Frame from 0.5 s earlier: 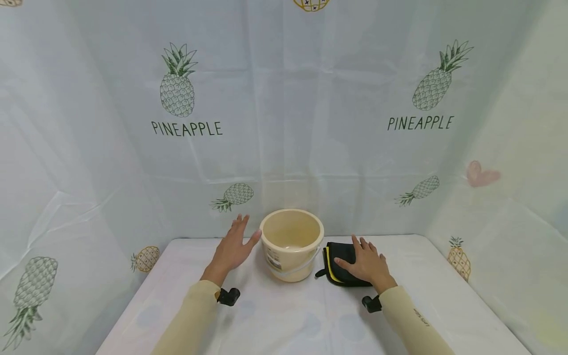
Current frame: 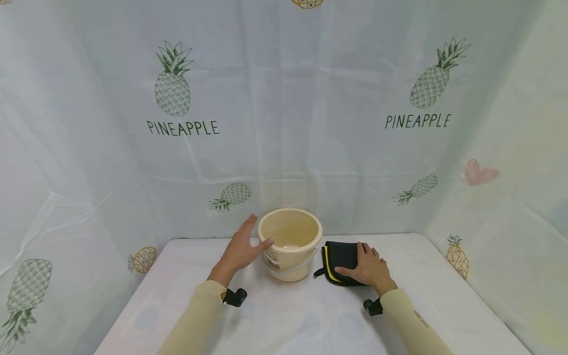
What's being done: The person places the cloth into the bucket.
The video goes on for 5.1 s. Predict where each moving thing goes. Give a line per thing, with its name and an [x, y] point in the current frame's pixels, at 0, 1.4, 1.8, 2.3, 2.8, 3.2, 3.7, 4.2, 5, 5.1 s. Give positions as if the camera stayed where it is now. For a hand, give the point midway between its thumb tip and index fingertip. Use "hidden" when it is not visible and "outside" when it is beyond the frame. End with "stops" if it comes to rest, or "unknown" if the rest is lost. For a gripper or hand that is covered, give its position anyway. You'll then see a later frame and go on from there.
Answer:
dark gray and yellow folded cloth: [344, 262] [343, 261] [342, 261] [342, 261] [345, 249] [347, 234] [349, 215] [350, 204] [329, 201] [322, 201]
right hand: [352, 260] [354, 268] [354, 268] [356, 265] [359, 253] [362, 238] [365, 219] [367, 207] [342, 204] [336, 204]

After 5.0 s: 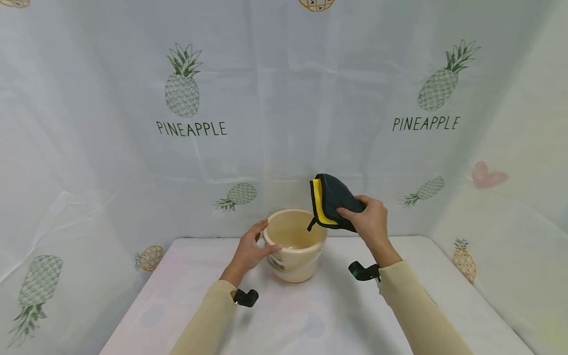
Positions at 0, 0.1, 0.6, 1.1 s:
dark gray and yellow folded cloth: [335, 202] [329, 203] [306, 203] [296, 222]
right hand: [349, 205] [343, 205] [319, 206] [311, 205]

